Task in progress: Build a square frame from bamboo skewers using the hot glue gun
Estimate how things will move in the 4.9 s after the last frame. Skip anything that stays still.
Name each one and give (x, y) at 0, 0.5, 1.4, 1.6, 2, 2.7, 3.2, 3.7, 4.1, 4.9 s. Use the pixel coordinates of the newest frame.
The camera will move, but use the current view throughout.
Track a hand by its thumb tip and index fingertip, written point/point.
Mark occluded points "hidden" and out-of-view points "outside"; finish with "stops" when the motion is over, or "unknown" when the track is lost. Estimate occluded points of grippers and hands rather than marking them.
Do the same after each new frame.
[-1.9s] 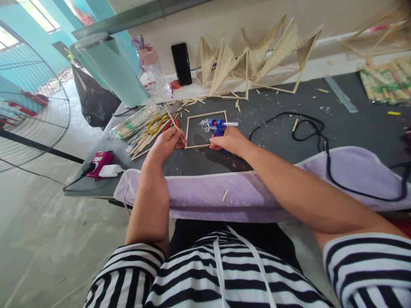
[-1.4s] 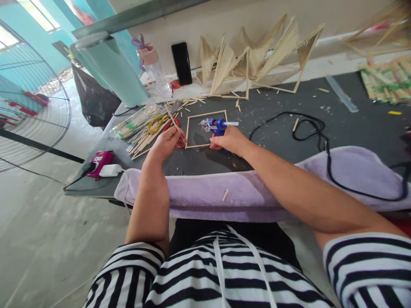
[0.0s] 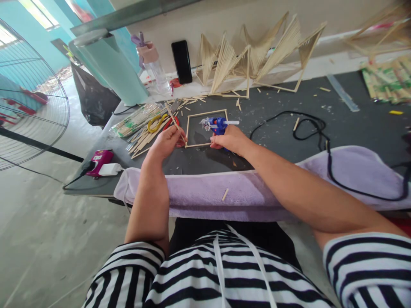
blue hot glue gun: (218, 125) (218, 125) (219, 125) (219, 125) (231, 112) (255, 100) (246, 106) (238, 108) (223, 95) (233, 100)
bamboo skewer: (176, 124) (176, 124) (177, 125) (176, 125) (176, 125) (178, 128) (183, 132) (191, 137) (190, 138) (186, 138)
left hand: (183, 130)/(184, 137) (183, 130)/(184, 137) (184, 132)/(186, 136) (185, 135)/(186, 135) (174, 136)/(176, 132) (191, 107)/(191, 108) (202, 116)/(204, 116) (187, 122)/(194, 120) (199, 114)/(204, 112) (205, 116)/(211, 114)
right hand: (211, 140)/(212, 139) (209, 141)/(212, 139) (209, 141)/(212, 138) (210, 141)/(213, 138) (215, 125)/(220, 126) (237, 110)/(240, 111) (232, 116)/(236, 119) (225, 118)/(232, 118) (216, 111)/(220, 109) (224, 113)/(235, 114)

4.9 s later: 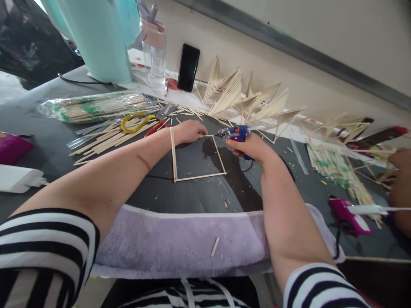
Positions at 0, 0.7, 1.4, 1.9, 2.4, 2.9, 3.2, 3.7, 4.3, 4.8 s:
blue hot glue gun: (237, 134) (235, 136) (236, 134) (249, 132) (243, 134) (243, 135) (244, 133) stops
left hand: (202, 136)/(206, 136) (202, 135)/(206, 136) (201, 136)/(205, 136) (202, 137)/(206, 137) (144, 122)/(145, 123) (166, 129)/(158, 122) (163, 86)/(160, 94) (150, 122)/(151, 124) (163, 122)/(164, 121) (167, 115)/(169, 116)
right hand: (225, 143)/(234, 147) (222, 145)/(232, 149) (225, 143)/(234, 148) (242, 126)/(240, 140) (239, 134)/(231, 144) (236, 137)/(229, 145) (236, 133)/(231, 141) (234, 130)/(232, 140) stops

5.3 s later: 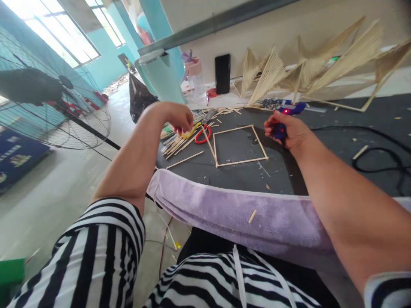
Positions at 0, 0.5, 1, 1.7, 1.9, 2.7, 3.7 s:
blue hot glue gun: (284, 111) (285, 110) (280, 110) (273, 109) (272, 109) stops
bamboo skewer: (185, 160) (179, 151) (243, 102) (248, 106) (248, 107) (252, 104) (255, 102)
left hand: (186, 132)/(188, 134) (190, 149)/(189, 146) (245, 104)/(247, 103) (250, 112)/(251, 109) (250, 114)/(251, 113) (254, 118)/(251, 117) (251, 121)/(251, 121)
right hand: (272, 113)/(271, 120) (270, 109)/(271, 120) (263, 116)/(266, 117) (256, 115)/(261, 116) (255, 114)/(260, 116) stops

